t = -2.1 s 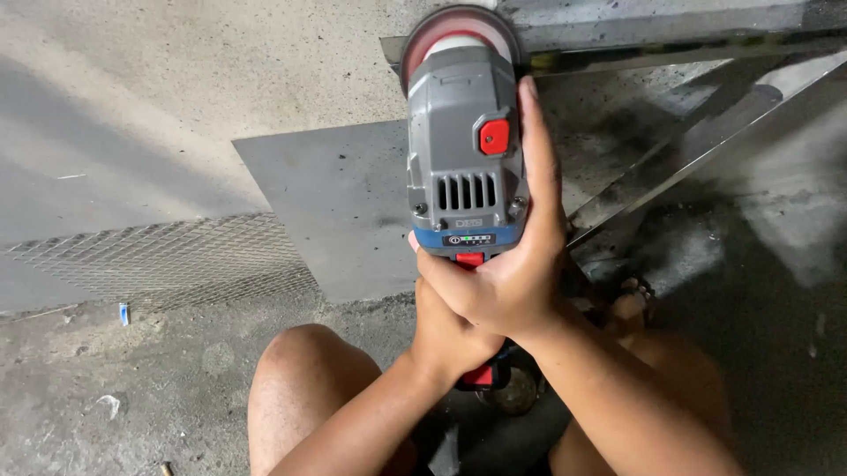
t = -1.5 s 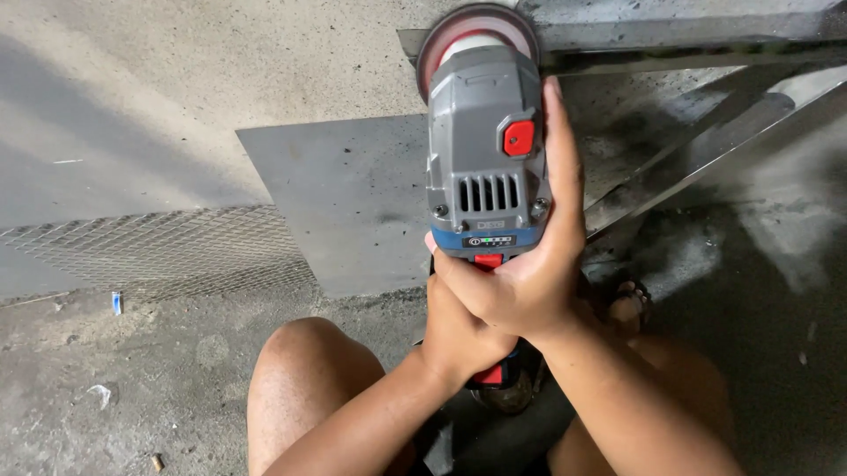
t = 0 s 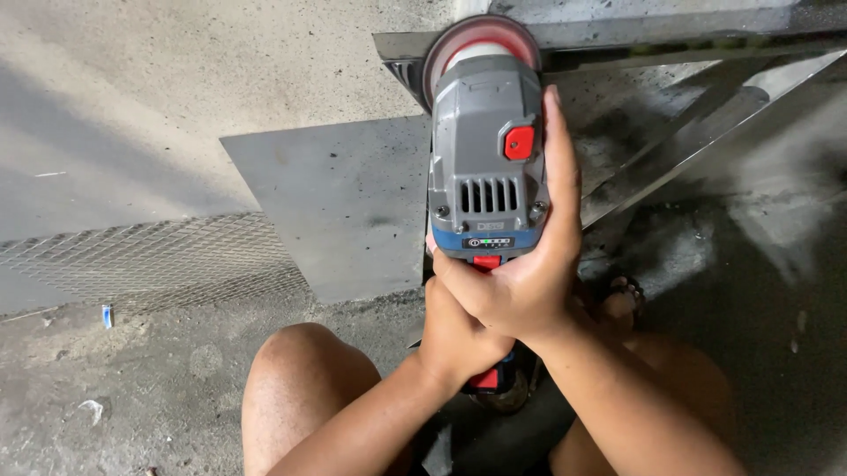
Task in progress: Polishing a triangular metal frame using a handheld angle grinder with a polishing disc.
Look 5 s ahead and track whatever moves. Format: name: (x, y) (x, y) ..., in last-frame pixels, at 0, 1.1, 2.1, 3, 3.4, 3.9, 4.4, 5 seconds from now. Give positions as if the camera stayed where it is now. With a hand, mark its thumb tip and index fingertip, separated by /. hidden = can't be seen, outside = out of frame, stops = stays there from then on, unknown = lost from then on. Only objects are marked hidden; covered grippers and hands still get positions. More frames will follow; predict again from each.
gray and blue cordless angle grinder: (487, 197) (492, 189) (504, 194) (484, 198) (498, 194) (497, 191) (496, 194) (505, 188)
left hand: (510, 299)/(511, 254) (441, 281)/(440, 256) (517, 301)/(519, 261) (511, 303)/(514, 263) (514, 305)/(516, 268) (514, 302)/(514, 264) (512, 302)/(509, 262) (508, 296)/(497, 241)
right hand: (440, 230)/(550, 109) (447, 225)/(559, 100) (457, 234)/(574, 106) (440, 242)/(546, 108) (447, 234)/(565, 109) (446, 233)/(564, 107) (445, 241)/(557, 103) (449, 230)/(572, 107)

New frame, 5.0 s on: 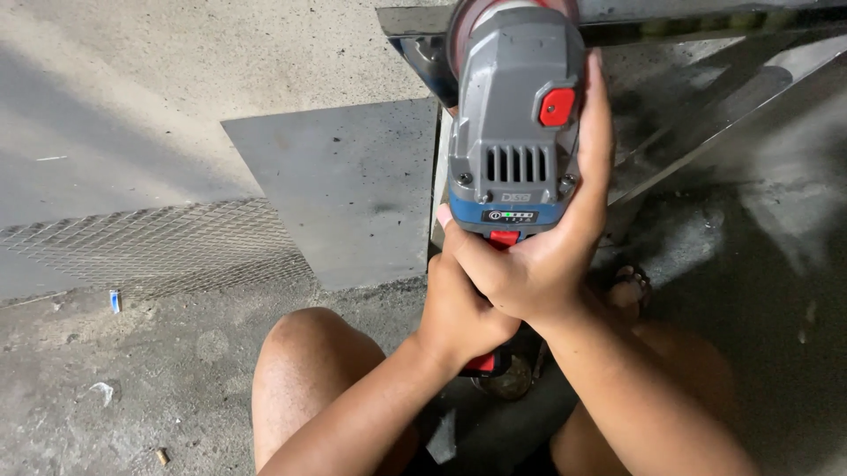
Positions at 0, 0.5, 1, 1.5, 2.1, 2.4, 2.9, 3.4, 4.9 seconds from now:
gray and blue cordless angle grinder: (513, 167) (490, 171) (506, 164) (472, 170) (514, 158) (484, 170) (527, 175) (566, 177) (529, 177)
left hand: (515, 280)/(503, 224) (509, 283)/(505, 239) (509, 280)/(496, 223) (509, 287)/(505, 248) (518, 287)/(503, 227) (515, 286)/(513, 247) (521, 292)/(512, 240) (539, 298)/(520, 232) (530, 290)/(523, 238)
right hand: (455, 210)/(588, 73) (437, 218)/(554, 67) (444, 208)/(577, 70) (423, 216)/(533, 65) (450, 206)/(590, 62) (436, 220)/(553, 67) (465, 219)/(602, 81) (493, 217)/(655, 101) (474, 233)/(614, 78)

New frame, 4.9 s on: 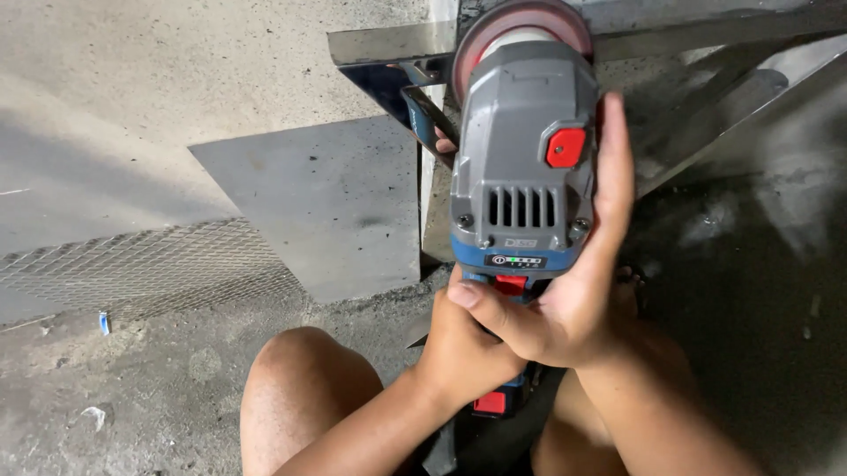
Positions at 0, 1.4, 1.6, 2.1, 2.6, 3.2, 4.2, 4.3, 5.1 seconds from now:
gray and blue cordless angle grinder: (520, 208) (580, 198) (578, 200) (547, 206) (534, 209) (531, 215) (477, 207) (468, 207) (498, 203)
left hand: (527, 319)/(516, 266) (559, 322)/(525, 255) (559, 325)/(526, 252) (545, 326)/(512, 254) (543, 326)/(512, 263) (535, 328)/(508, 269) (510, 321)/(478, 264) stops
right hand: (465, 278)/(608, 111) (577, 248)/(664, 126) (574, 250)/(664, 131) (545, 258)/(624, 129) (531, 263)/(610, 135) (524, 263)/(603, 138) (470, 254)/(538, 118) (460, 256)/(525, 124) (490, 248)/(557, 122)

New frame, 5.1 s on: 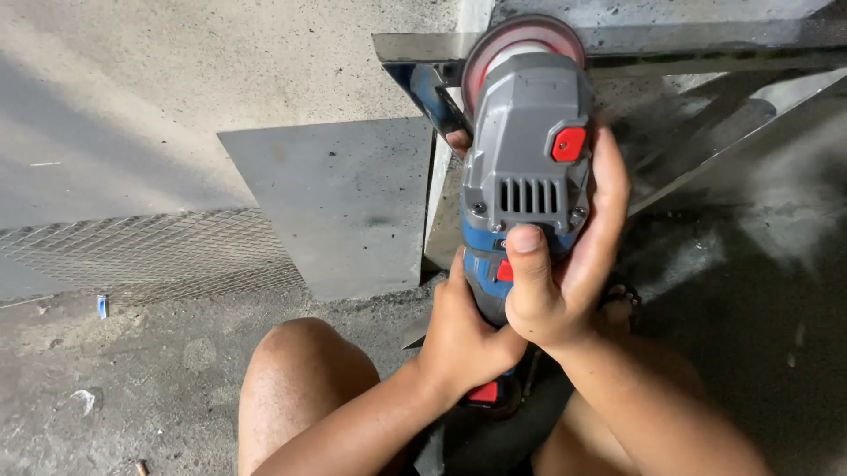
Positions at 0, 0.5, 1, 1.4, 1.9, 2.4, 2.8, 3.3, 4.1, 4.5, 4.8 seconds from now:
gray and blue cordless angle grinder: (524, 198) (501, 198) (512, 197) (505, 199) (524, 197) (529, 197) (593, 199) (556, 195) (607, 191) (637, 212) (641, 222)
left hand: (526, 313)/(500, 257) (523, 308)/(494, 251) (515, 311)/(493, 253) (519, 310)/(490, 250) (523, 309)/(496, 249) (533, 306)/(506, 249) (548, 313)/(524, 252) (549, 308)/(520, 245) (547, 324)/(517, 234) (552, 335)/(534, 243) (565, 349)/(570, 279)
right hand: (521, 232)/(589, 126) (497, 237)/(565, 120) (499, 240)/(585, 119) (502, 238)/(566, 112) (520, 234)/(591, 116) (533, 232)/(603, 115) (599, 228)/(679, 136) (564, 229)/(642, 120) (640, 221)/(690, 138) (535, 253)/(672, 163) (553, 255)/(734, 159)

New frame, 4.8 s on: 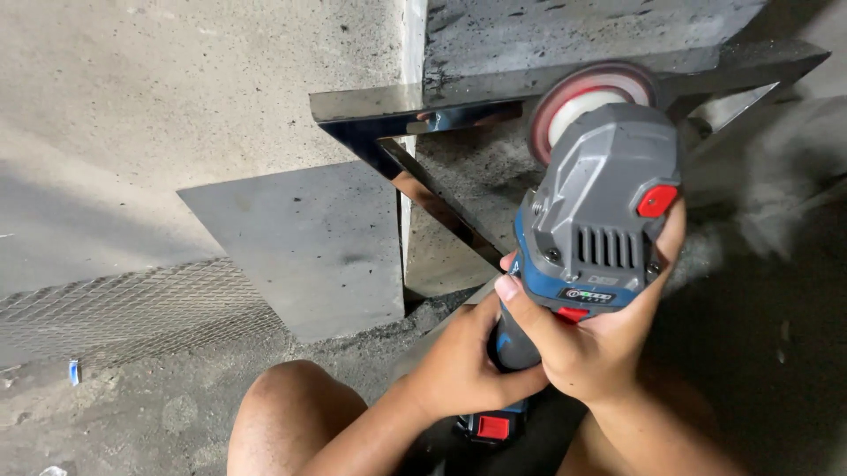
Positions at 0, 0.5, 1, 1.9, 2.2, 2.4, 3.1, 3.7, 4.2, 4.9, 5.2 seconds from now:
gray and blue cordless angle grinder: (589, 249) (546, 230) (534, 233) (528, 229) (527, 226) (508, 227) (510, 226) (462, 236) (503, 221) (466, 240) (502, 231)
left hand: (540, 375)/(535, 306) (530, 357)/(522, 289) (521, 352)/(516, 290) (516, 341)/(510, 283) (515, 339)/(510, 285) (510, 334)/(507, 283) (506, 337)/(504, 284) (490, 325)/(484, 271) (493, 334)/(489, 286) (494, 337)/(492, 288) (510, 334)/(509, 282)
right hand: (514, 288)/(655, 190) (480, 270)/(617, 159) (468, 271)/(601, 158) (463, 268)/(590, 156) (459, 264)/(589, 159) (450, 271)/(561, 147) (447, 266)/(570, 155) (414, 283)/(508, 152) (436, 263)/(557, 154) (422, 290)/(515, 150) (446, 278)/(548, 145)

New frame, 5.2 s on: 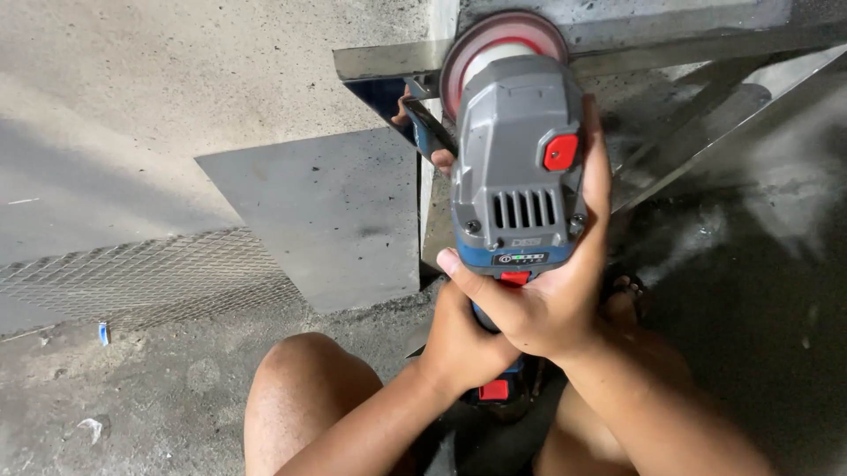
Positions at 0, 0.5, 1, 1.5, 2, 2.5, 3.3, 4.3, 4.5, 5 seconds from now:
gray and blue cordless angle grinder: (520, 210) (551, 202) (529, 204) (467, 207) (481, 211) (476, 214) (467, 215) (495, 213) (517, 208) (500, 211)
left hand: (523, 319)/(525, 265) (524, 324)/(518, 275) (513, 322)/(510, 267) (500, 310)/(504, 263) (437, 281)/(439, 253) (436, 292)/(437, 265) (435, 293)/(436, 265) (506, 308)/(507, 259) stops
right hand: (457, 258)/(577, 113) (478, 245)/(618, 140) (455, 240)/(603, 130) (410, 248)/(522, 113) (419, 250)/(525, 118) (420, 252)/(522, 120) (411, 254)/(510, 124) (438, 253)/(544, 128) (450, 242)/(575, 135) (439, 248)/(558, 131)

